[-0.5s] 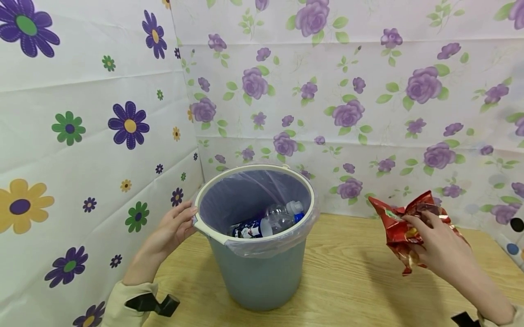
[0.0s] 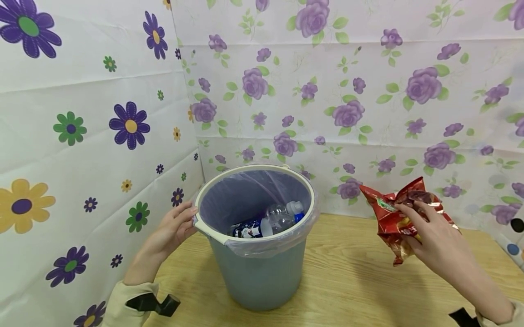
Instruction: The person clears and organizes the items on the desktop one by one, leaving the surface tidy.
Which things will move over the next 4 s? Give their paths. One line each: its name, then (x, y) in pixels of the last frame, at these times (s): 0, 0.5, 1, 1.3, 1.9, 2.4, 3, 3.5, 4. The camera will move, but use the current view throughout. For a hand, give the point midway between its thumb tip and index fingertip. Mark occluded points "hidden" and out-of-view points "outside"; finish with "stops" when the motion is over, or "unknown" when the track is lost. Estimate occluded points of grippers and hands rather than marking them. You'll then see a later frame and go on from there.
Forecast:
red snack bag: (407, 218) (396, 209) (386, 197) (377, 190) (357, 178) (338, 180) (300, 171) (266, 167) (243, 209)
right hand: (394, 220) (387, 212) (377, 208) (371, 202) (352, 183) (333, 185) (297, 182) (263, 186) unknown

